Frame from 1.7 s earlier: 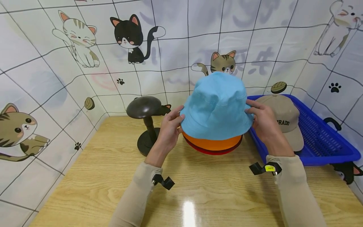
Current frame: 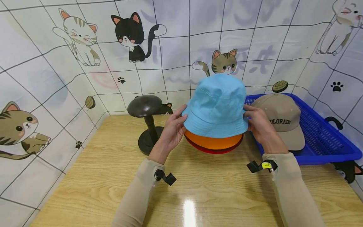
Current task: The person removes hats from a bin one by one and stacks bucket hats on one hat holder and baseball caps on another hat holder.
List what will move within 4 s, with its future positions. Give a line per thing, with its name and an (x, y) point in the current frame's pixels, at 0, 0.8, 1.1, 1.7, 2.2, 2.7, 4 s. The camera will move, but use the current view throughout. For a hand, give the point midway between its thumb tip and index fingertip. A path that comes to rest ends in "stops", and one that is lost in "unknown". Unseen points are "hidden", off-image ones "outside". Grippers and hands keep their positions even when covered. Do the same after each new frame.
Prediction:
light blue bucket hat: (217, 107) (215, 110) (215, 112) stops
left hand: (188, 109) (188, 112) (188, 113) (188, 116) (188, 120) (188, 120) (190, 117)
right hand: (245, 109) (243, 113) (242, 114) (243, 116) (244, 122) (241, 126) (244, 117)

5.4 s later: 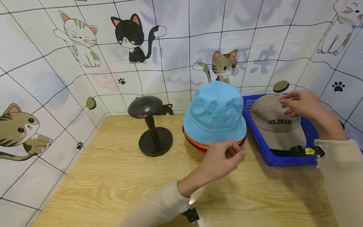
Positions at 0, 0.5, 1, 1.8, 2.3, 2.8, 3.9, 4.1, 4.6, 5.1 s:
beige Colorado baseball cap: (278, 122) (278, 122) (276, 121) (275, 122) (278, 122) hidden (292, 98) (291, 98) (286, 93) (229, 100)
left hand: (245, 155) (271, 151) (276, 144) (276, 145) (276, 145) (276, 145) (280, 148) (279, 145) (262, 121) (216, 104)
right hand: (284, 99) (285, 90) (281, 94) (283, 94) (287, 92) unknown

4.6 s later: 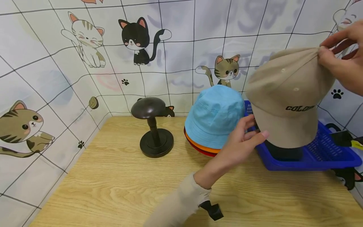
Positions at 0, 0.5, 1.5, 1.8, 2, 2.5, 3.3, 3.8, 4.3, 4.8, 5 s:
beige Colorado baseball cap: (289, 96) (245, 98) (172, 117) (168, 115) (164, 114) (155, 116) (152, 119) (149, 121) (149, 123) (149, 125) (150, 126)
left hand: (263, 124) (219, 106) (147, 97) (141, 95) (135, 93) (130, 96) (131, 103) (129, 104) (131, 106) (132, 107) (133, 109)
right hand: (327, 43) (284, 44) (192, 82) (189, 85) (194, 86) (186, 101) (179, 103) (174, 107) (173, 113) (172, 115) (172, 116)

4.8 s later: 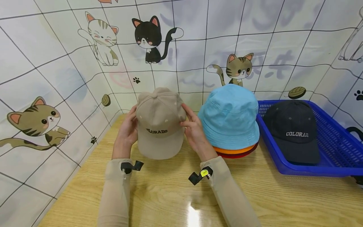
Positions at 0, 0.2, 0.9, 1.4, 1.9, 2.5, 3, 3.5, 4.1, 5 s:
left hand: (143, 105) (144, 106) (146, 110) (146, 115) (147, 115) stops
right hand: (183, 113) (183, 115) (183, 118) (183, 120) (183, 121) (182, 122) stops

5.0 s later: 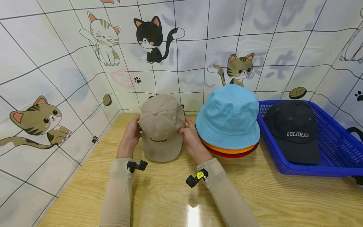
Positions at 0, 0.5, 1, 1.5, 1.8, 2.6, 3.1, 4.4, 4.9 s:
left hand: (147, 117) (147, 117) (148, 116) (148, 116) (146, 114) (139, 106) (141, 99) (264, 163) (286, 164)
right hand: (182, 124) (182, 124) (183, 124) (183, 124) (185, 121) (186, 113) (191, 104) (304, 82) (304, 96)

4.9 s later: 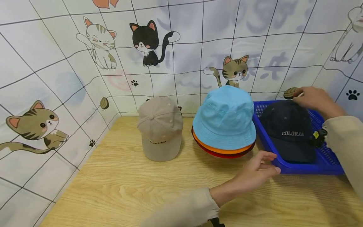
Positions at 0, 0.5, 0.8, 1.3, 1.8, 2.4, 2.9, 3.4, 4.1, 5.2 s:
dark navy Colorado baseball cap: (289, 131) (288, 131) (288, 131) (289, 131) (289, 130) (290, 117) (292, 108) (293, 100) (289, 97) (217, 115)
left hand: (281, 163) (282, 150) (283, 149) (283, 149) (284, 150) (283, 150) (284, 150) (283, 150) (274, 157) (195, 113)
right hand: (297, 96) (295, 103) (295, 104) (296, 101) (299, 100) (311, 90) (321, 81) (331, 64) (332, 51) (252, 76)

